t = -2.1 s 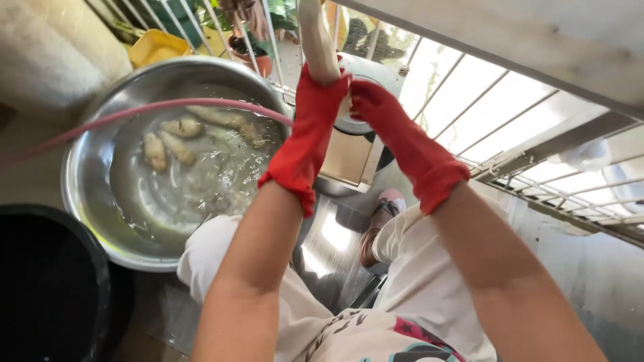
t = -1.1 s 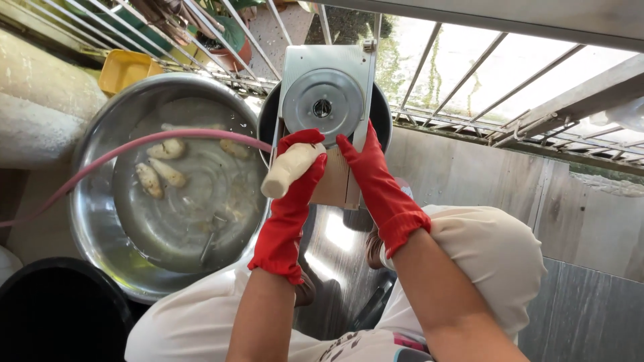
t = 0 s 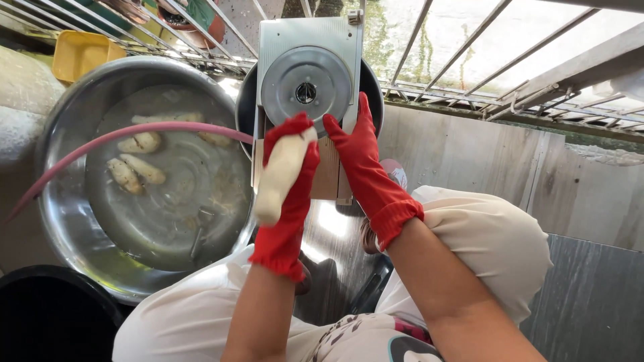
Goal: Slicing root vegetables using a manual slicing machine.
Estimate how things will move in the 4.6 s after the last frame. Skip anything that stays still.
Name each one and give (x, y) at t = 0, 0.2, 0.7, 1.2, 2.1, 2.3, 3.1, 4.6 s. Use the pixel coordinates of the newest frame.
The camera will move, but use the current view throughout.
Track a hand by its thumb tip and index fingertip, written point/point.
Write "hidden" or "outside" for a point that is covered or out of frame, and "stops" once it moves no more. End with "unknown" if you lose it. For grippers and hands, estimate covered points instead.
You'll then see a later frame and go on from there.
long peeled white root vegetable: (282, 176) (274, 147) (281, 174) (283, 196) (285, 200) (284, 159) (287, 181) (282, 145)
left hand: (325, 143)/(299, 116) (311, 139)/(300, 124) (308, 144)/(298, 138) (326, 165)/(295, 134) (317, 165)/(291, 136) (317, 124)/(290, 103) (324, 149)/(298, 127) (332, 119)/(306, 101)

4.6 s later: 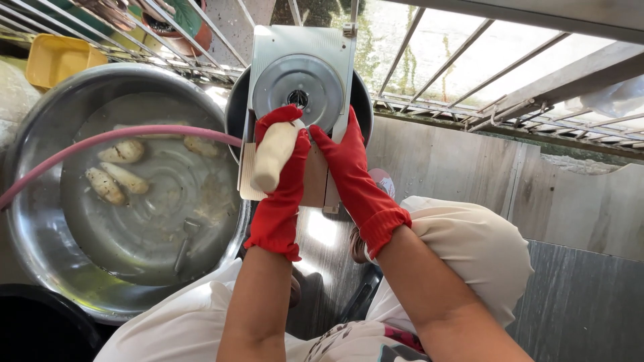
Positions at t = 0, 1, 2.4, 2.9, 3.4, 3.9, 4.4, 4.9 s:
left hand: (323, 130)/(297, 111) (300, 118)/(289, 108) (305, 121)/(288, 110) (308, 140)/(303, 129) (311, 138)/(307, 130) (312, 138)/(302, 119) (313, 133)/(304, 117) (312, 127)/(299, 112)

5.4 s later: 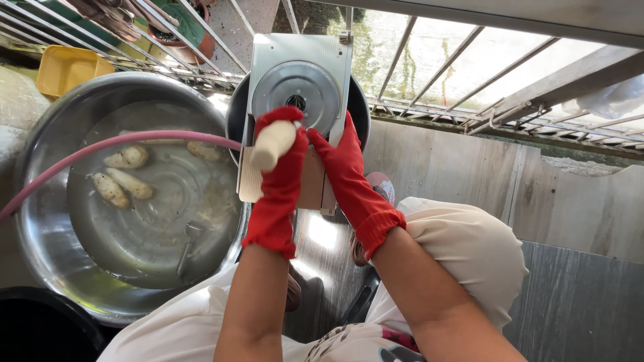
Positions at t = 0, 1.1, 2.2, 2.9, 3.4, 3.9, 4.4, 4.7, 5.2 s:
long peeled white root vegetable: (274, 144) (280, 154) (279, 152) (285, 176) (283, 181) (283, 181) (283, 179) (281, 116) (277, 117)
left hand: (305, 128)/(295, 115) (307, 140)/(295, 124) (304, 139)/(294, 122) (310, 158)/(293, 142) (308, 162)/(289, 148) (309, 162)/(290, 149) (309, 164)/(291, 149) (301, 117)/(278, 99) (304, 116)/(280, 100)

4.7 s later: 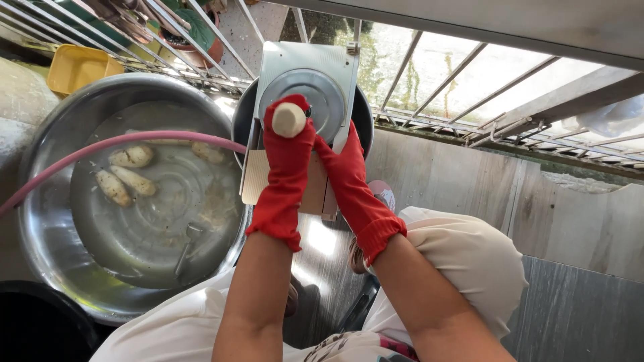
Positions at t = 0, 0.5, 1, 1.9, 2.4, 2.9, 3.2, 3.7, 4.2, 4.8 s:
long peeled white root vegetable: (289, 120) (284, 121) (286, 118) (287, 137) (288, 140) (286, 141) (287, 176) (289, 165) (290, 164) (290, 109)
left hand: (308, 122)/(286, 103) (311, 121)/(288, 104) (307, 121)/(284, 103) (311, 131)/(294, 113) (314, 135)/(298, 118) (311, 138)/(300, 120) (313, 162)/(298, 149) (311, 156)/(301, 139) (312, 156)/(302, 140) (312, 127)/(294, 99)

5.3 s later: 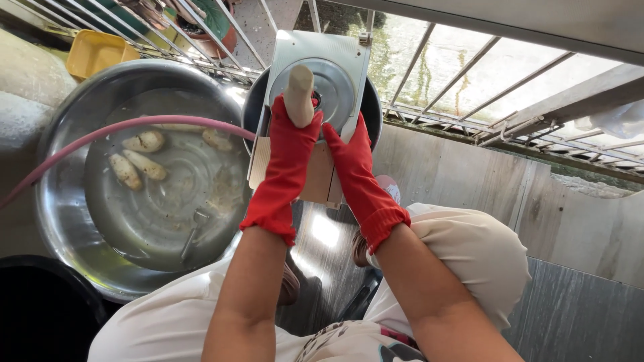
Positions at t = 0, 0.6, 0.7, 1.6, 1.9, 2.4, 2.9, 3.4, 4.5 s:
long peeled white root vegetable: (299, 96) (296, 95) (299, 128) (292, 96) (290, 122) (292, 117) (292, 113) (293, 106) (287, 90)
left hand: (323, 117)/(291, 87) (327, 105)/(295, 82) (322, 134)/(290, 115) (322, 104)/(287, 85) (322, 131)/(286, 110) (320, 129)/(281, 110) (321, 122)/(277, 108) (325, 137)/(290, 116) (315, 98)/(272, 82)

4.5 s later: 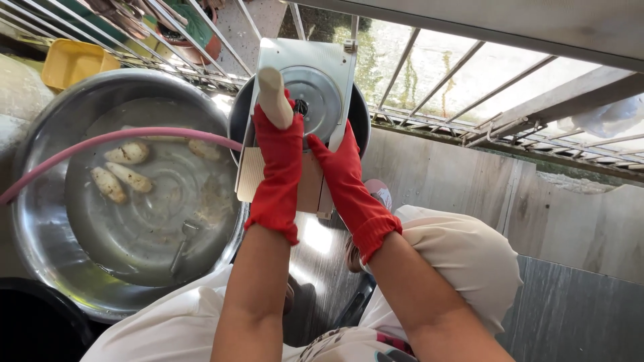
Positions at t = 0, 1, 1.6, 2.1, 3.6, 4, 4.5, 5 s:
long peeled white root vegetable: (274, 99) (268, 95) (255, 149) (257, 133) (264, 157) (262, 128) (264, 137) (266, 142)
left hand: (302, 105)/(258, 90) (302, 120)/(257, 90) (305, 148)/(278, 128) (308, 128)/(261, 116) (314, 151)/(272, 140) (309, 125)/(267, 114) (312, 144)/(263, 133) (317, 150)/(265, 137)

